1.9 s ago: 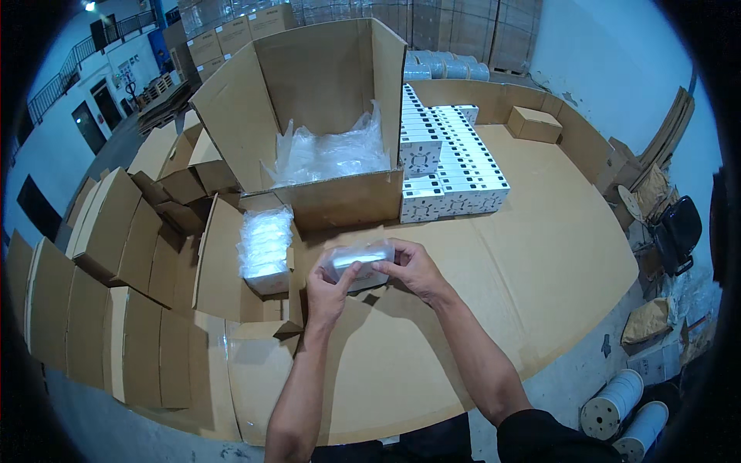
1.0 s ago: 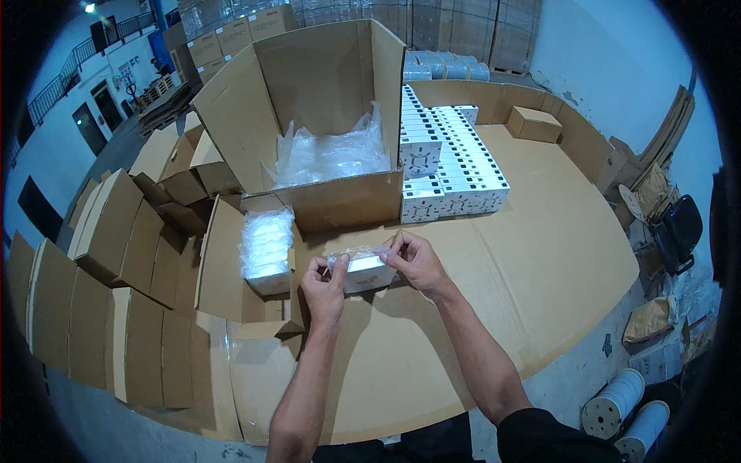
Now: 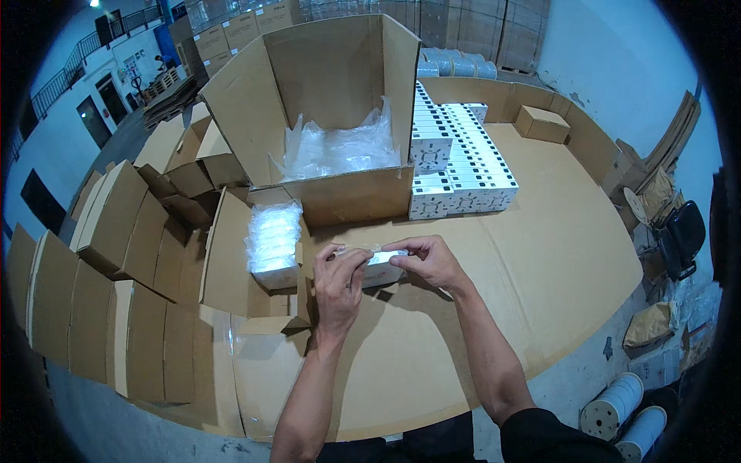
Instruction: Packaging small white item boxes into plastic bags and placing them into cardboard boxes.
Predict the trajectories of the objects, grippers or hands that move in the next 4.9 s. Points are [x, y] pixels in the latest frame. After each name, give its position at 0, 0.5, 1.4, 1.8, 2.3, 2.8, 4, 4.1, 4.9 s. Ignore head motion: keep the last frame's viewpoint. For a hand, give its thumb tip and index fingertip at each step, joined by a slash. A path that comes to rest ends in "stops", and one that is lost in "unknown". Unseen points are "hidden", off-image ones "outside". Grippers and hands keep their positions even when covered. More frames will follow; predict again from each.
small white box in clear plastic bag: [380, 269] [376, 268] [382, 246] [311, 233] [273, 270] [271, 278] stops
left hand: [366, 263]/[368, 257] [372, 267]/[364, 251] [381, 341]/[363, 308] [378, 378]/[362, 350] [372, 384]/[355, 357] [370, 384]/[354, 358] [384, 290]/[378, 264] [380, 280]/[374, 256] [381, 287]/[377, 262]
right hand: [392, 259]/[385, 250] [393, 259]/[387, 254] [409, 247]/[406, 231] [345, 242]/[343, 228] [302, 265]/[297, 246] [291, 279]/[286, 265] [490, 178]/[481, 172] [490, 166]/[481, 158] [478, 136]/[474, 109]

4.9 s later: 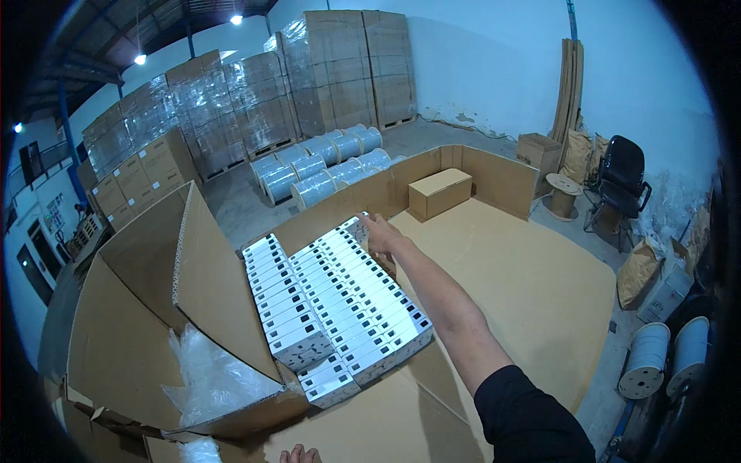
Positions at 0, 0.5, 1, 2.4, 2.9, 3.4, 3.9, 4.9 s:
small white box with red logo: [357, 227] [370, 236] [427, 262] [292, 452] [298, 462] stops
left hand: outside/[314, 454] outside/[315, 451] outside/[315, 448] [296, 453]/[279, 436] [300, 460]/[281, 443] outside/[266, 451] [215, 333]/[210, 332] [186, 304]/[184, 303]
right hand: [375, 246]/[358, 216] [383, 237]/[372, 225] [438, 262]/[433, 251] [329, 439]/[330, 428] [333, 443]/[324, 425] [351, 435]/[329, 415] [361, 427]/[346, 421] [353, 431]/[340, 428]

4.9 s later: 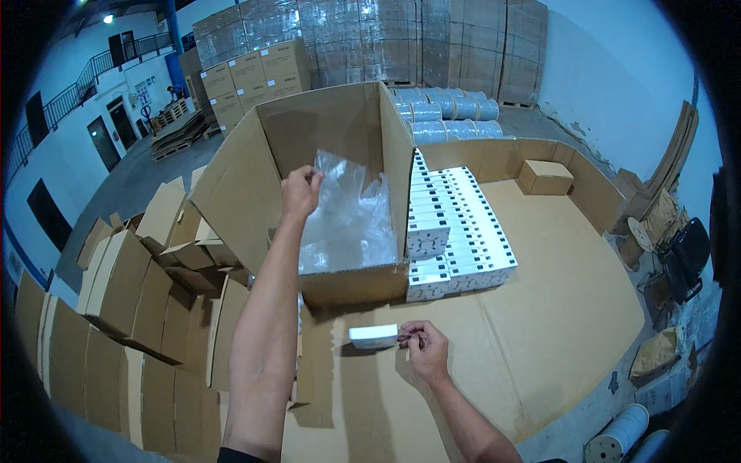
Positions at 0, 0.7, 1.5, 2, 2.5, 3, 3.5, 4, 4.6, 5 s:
clear plastic bag: [339, 188] [380, 366] [379, 381] [375, 380] [374, 380] [371, 372] [376, 374] [376, 380] [374, 378] [365, 371]
left hand: [321, 177]/[317, 177] [349, 351]/[349, 349] [362, 364]/[355, 361] [342, 360]/[341, 355] [338, 360]/[337, 355] [339, 359]/[344, 359] [370, 367]/[349, 355] [377, 370]/[354, 358] [375, 369]/[356, 361] [385, 382]/[356, 356]
right hand: [414, 335]/[405, 328] [438, 318]/[420, 321] [401, 347]/[399, 349] [403, 346]/[402, 347] [400, 350]/[397, 357] [376, 372]/[381, 369] [406, 342]/[408, 336] [387, 360]/[388, 355] [381, 368]/[384, 361] [368, 364]/[369, 356]

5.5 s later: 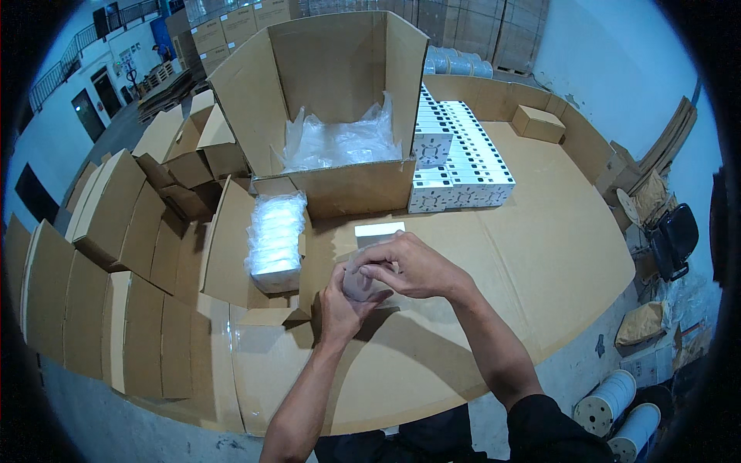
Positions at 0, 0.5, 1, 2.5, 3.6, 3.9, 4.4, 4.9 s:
small white box with red logo: [380, 235] [380, 235] [380, 235] [386, 229] [378, 264] [365, 249] [370, 261] [374, 265]
clear plastic bag: [369, 280] [364, 276] [369, 273] [367, 276] [375, 282] [365, 264] [368, 266] [372, 262]
left hand: [389, 292]/[359, 264] [382, 292]/[355, 265] [380, 290]/[354, 264] [376, 295]/[358, 273] [362, 272]/[361, 270] [350, 256]/[352, 257] [350, 253]/[352, 249] [335, 250]/[346, 248]
right hand: [365, 274]/[355, 266] [362, 284]/[356, 265] [420, 225]/[419, 205] [408, 231]/[415, 227] [395, 247]/[400, 239] [397, 239]/[395, 232] [399, 236]/[397, 235] [406, 233]/[405, 229]

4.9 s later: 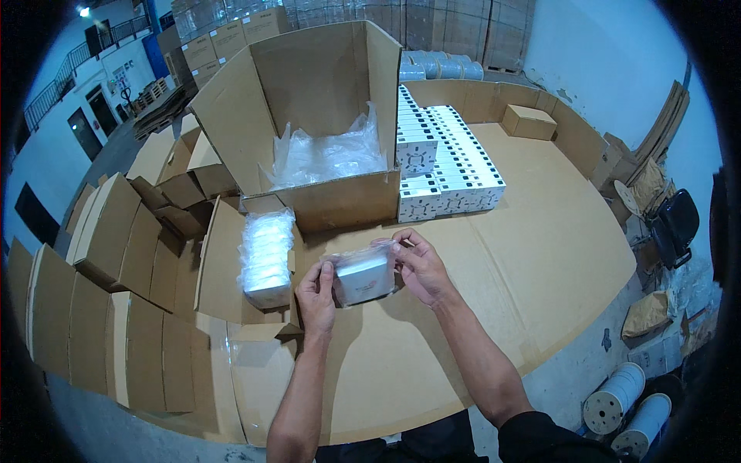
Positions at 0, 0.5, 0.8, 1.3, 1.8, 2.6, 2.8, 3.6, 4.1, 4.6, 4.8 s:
small white box with red logo: [362, 278] [363, 275] [364, 280] [362, 282] [364, 279] [362, 281] [373, 277] [363, 281] [362, 284] [315, 256] [263, 275]
clear plastic bag: [362, 274] [361, 271] [363, 274] [361, 277] [363, 275] [360, 278] [371, 274] [363, 278] [361, 283] [312, 255] [261, 274]
left hand: [325, 264]/[337, 261] [354, 277]/[342, 260] [354, 279]/[352, 270] [346, 275]/[346, 269] [340, 268]/[333, 280] [338, 270]/[324, 267] [365, 287]/[364, 277] [357, 284]/[348, 269] [364, 285]/[358, 273] [366, 380]/[343, 349] [362, 386]/[339, 354]
right hand: [395, 244]/[393, 240] [378, 275]/[374, 246] [379, 271]/[371, 261] [382, 267]/[383, 270] [392, 256]/[390, 246] [380, 274]/[372, 261] [384, 275]/[376, 262] [381, 275]/[375, 265] [382, 282]/[376, 269] [357, 259]/[355, 241] [307, 274]/[305, 254]

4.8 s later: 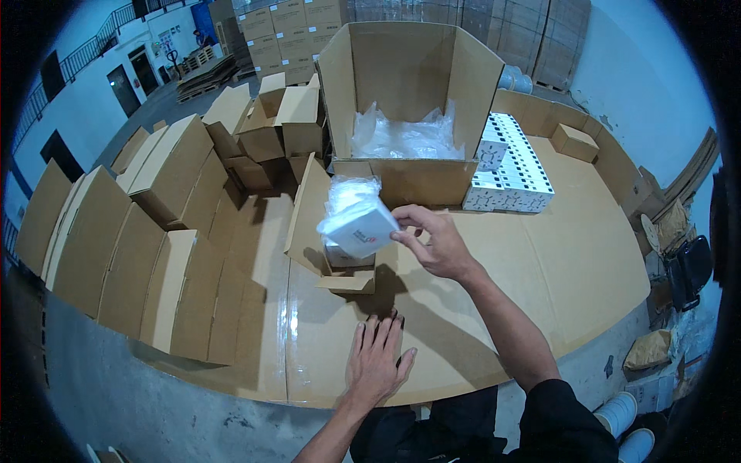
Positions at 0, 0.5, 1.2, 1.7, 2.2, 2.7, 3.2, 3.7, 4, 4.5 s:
small white box with red logo: [361, 228] [348, 248] [347, 259] stops
clear plastic bag: [359, 227] [347, 245] [346, 257] stops
small white box with red logo: [538, 201] [538, 201] [538, 201] [538, 201] [538, 201] [537, 200] [531, 217] [496, 225] [449, 225] [431, 220]
left hand: [413, 352]/[398, 319] [415, 351]/[400, 318] [414, 353]/[399, 320] [409, 346]/[398, 311] [449, 278]/[446, 250] [451, 268]/[448, 242] [451, 269]/[448, 243] [447, 263]/[439, 241] [422, 242]/[414, 229] [411, 232]/[403, 218]
right hand: [395, 235]/[395, 218] [374, 246]/[371, 228] [371, 258]/[361, 247] [414, 258]/[412, 227] [527, 225]/[534, 203] [534, 216]/[539, 193] [538, 228]/[538, 216] [503, 232]/[504, 219] [457, 233]/[457, 219] [447, 239]/[451, 229]

